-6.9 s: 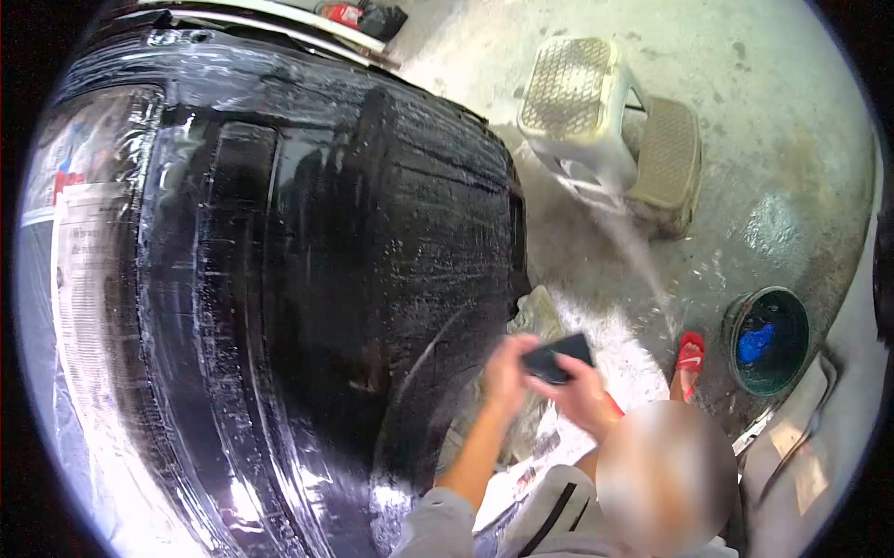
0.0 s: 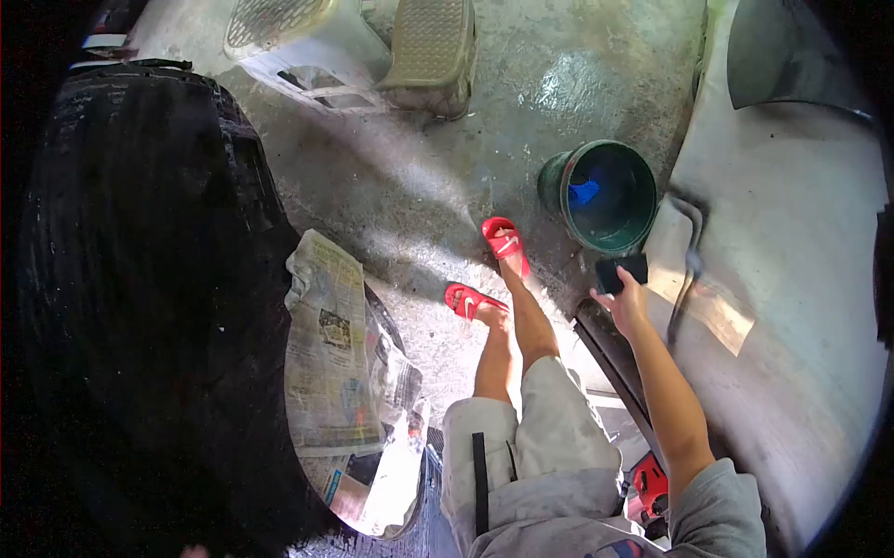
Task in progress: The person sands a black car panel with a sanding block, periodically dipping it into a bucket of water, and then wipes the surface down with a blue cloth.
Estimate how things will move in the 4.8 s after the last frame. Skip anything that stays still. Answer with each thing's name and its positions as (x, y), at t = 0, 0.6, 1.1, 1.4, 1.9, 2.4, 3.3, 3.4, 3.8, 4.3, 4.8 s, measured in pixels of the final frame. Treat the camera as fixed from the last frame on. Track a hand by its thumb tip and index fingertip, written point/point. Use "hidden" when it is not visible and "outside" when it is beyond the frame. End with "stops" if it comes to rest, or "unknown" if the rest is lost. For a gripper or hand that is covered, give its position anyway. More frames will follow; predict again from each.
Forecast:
black and yellow sanding block: (622, 272) (611, 226) (597, 224) (615, 200) hidden (105, 202) (539, 447) (570, 433) (585, 397) (216, 513) (113, 480)
left hand: (267, 535)/(242, 527) (438, 392)/(435, 387) (455, 326)/(451, 322) (396, 309)/(415, 304) (101, 302)/(119, 244) (110, 259)/(107, 165) (544, 475)/(517, 425) (572, 458)/(543, 411) (587, 419)/(555, 390) (191, 539)/(205, 494) (92, 479)/(135, 512)
right hand: (623, 268)/(615, 268) (613, 227)/(612, 216) (602, 216)/(594, 216) (620, 188)/(604, 185) unknown

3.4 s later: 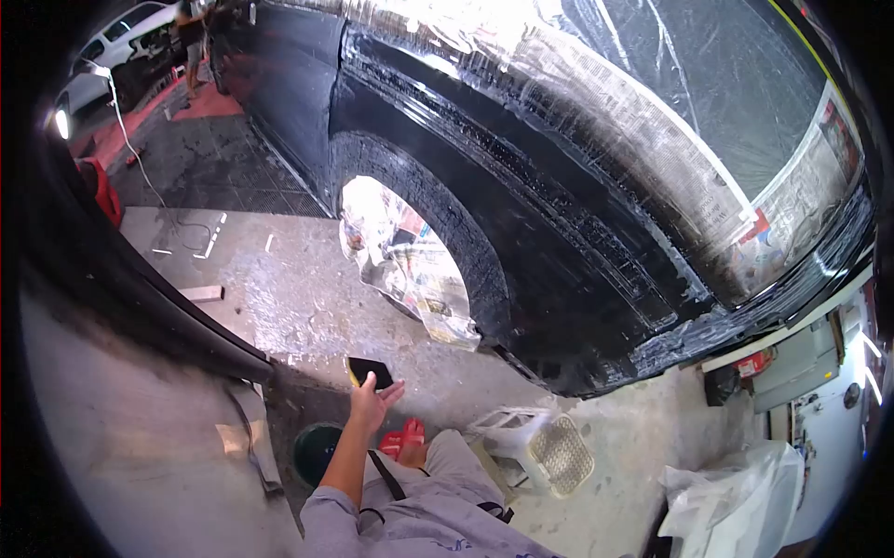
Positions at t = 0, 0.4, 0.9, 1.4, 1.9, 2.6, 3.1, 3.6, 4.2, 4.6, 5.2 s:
black and yellow sanding block: (369, 372) (350, 378) (499, 307) (552, 282) (520, 273) (531, 316) (511, 276) (555, 271) (630, 363) (623, 378) (537, 320)
left hand: (370, 368)/(380, 373) (348, 373)/(359, 372) (512, 302)/(504, 298) (567, 274)/(545, 265) (541, 271)/(521, 260) (545, 311)/(523, 305) (532, 280)/(511, 270) (581, 276)/(565, 260) (639, 369)/(629, 348) (619, 368)/(603, 353) (552, 318)/(537, 311)
right hand: (488, 530)/(489, 531) (554, 460)/(551, 464) (628, 388)/(628, 388) (687, 353)/(688, 346) stops

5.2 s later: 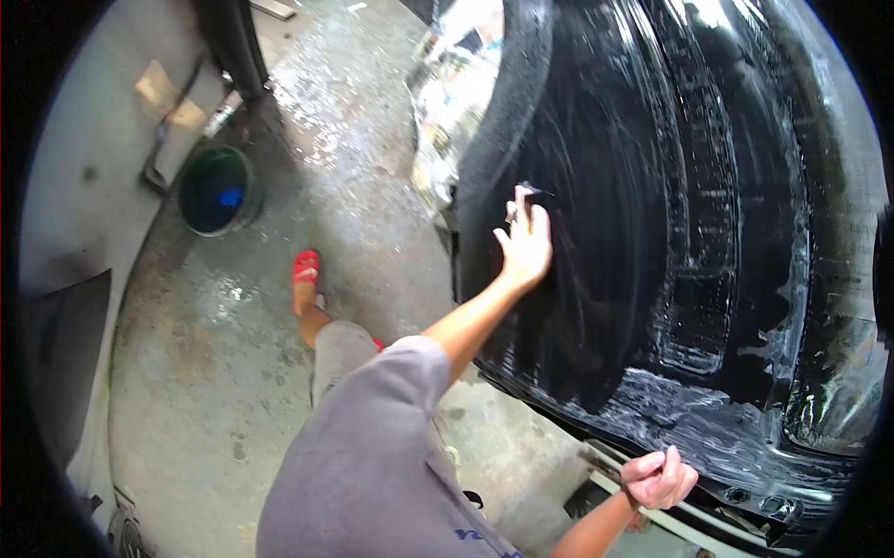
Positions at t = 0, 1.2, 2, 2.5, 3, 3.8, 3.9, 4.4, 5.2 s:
blue cloth: (230, 198) (230, 198) (230, 198) (230, 198) (230, 198) (204, 173) (195, 158) (205, 139) (204, 209)

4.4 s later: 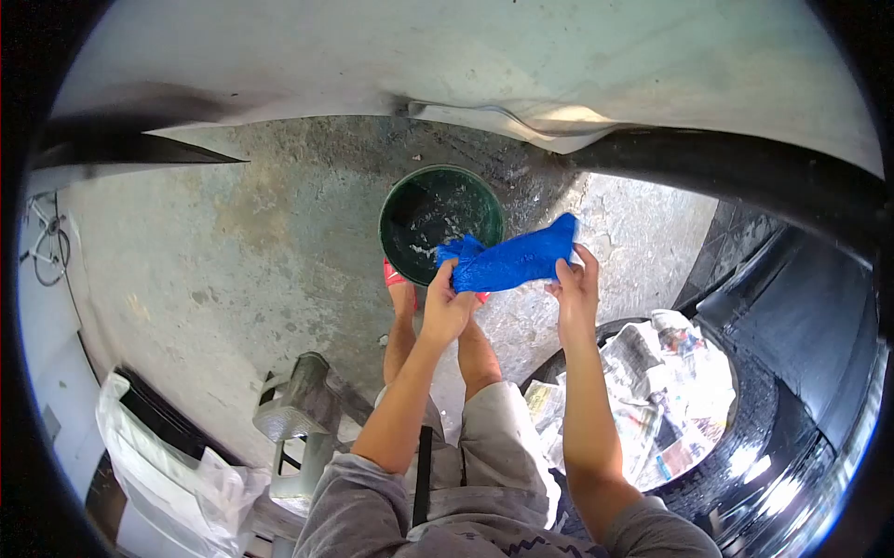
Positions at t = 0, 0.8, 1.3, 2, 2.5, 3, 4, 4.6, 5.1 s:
blue cloth: (508, 259) (417, 323) (391, 375) (403, 364) (440, 364) (486, 362) (488, 319) outside outside
left hand: (479, 290)/(475, 260) (416, 294)/(414, 290) (419, 405)/(413, 404) (423, 391)/(416, 387) (458, 364)/(462, 353) (511, 407)/(504, 400) (467, 374)/(460, 365) outside (471, 503)/(476, 493)
right hand: (557, 257)/(568, 242) (440, 300)/(427, 298) (376, 367)/(380, 375) (396, 319)/(378, 330) (395, 316)/(397, 303) (511, 316)/(474, 317) (528, 332)/(531, 333) (581, 553)/outside outside/(470, 548)

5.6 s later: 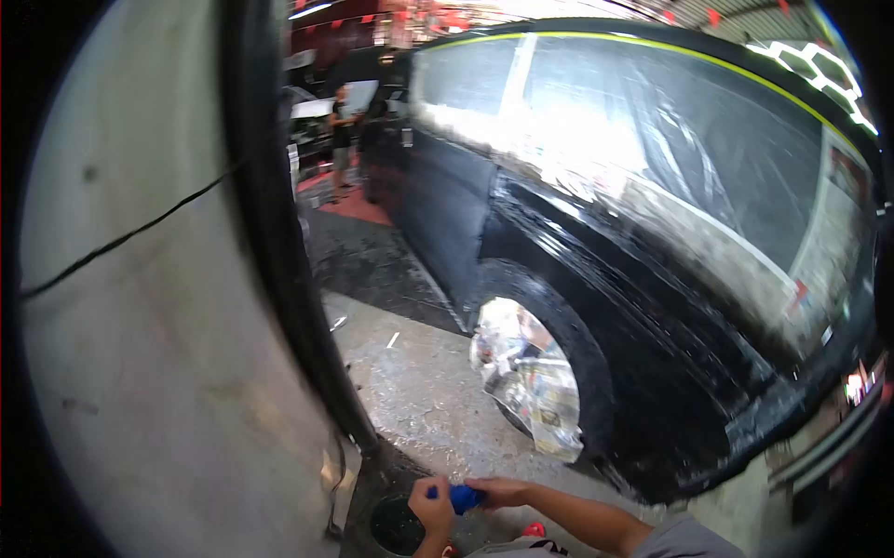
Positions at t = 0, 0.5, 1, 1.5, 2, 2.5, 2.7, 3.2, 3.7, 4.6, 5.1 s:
blue cloth: (460, 498) (578, 468) (711, 418) (786, 423) (720, 453) (695, 460) (680, 457) (650, 495) (695, 449) (766, 441) (673, 303)
left hand: (446, 477)/(442, 484) (548, 470)/(549, 476) (669, 419)/(675, 419) (774, 414)/(781, 396) (517, 507)/(508, 510) (530, 480)/(528, 485) (513, 495)/(508, 500) (512, 479)/(506, 484) (518, 460)/(515, 465) (460, 445)/(459, 450) (476, 456)/(476, 461)
right hand: (465, 476)/(463, 495) (603, 452)/(608, 443) (741, 420)/(763, 412) (774, 416)/(795, 408) (712, 438)/(728, 439) (686, 445)/(701, 448) (676, 435)/(681, 435) (674, 477)/(665, 472) (712, 450)/(713, 439) (752, 428)/(768, 433) (656, 301)/(660, 282)

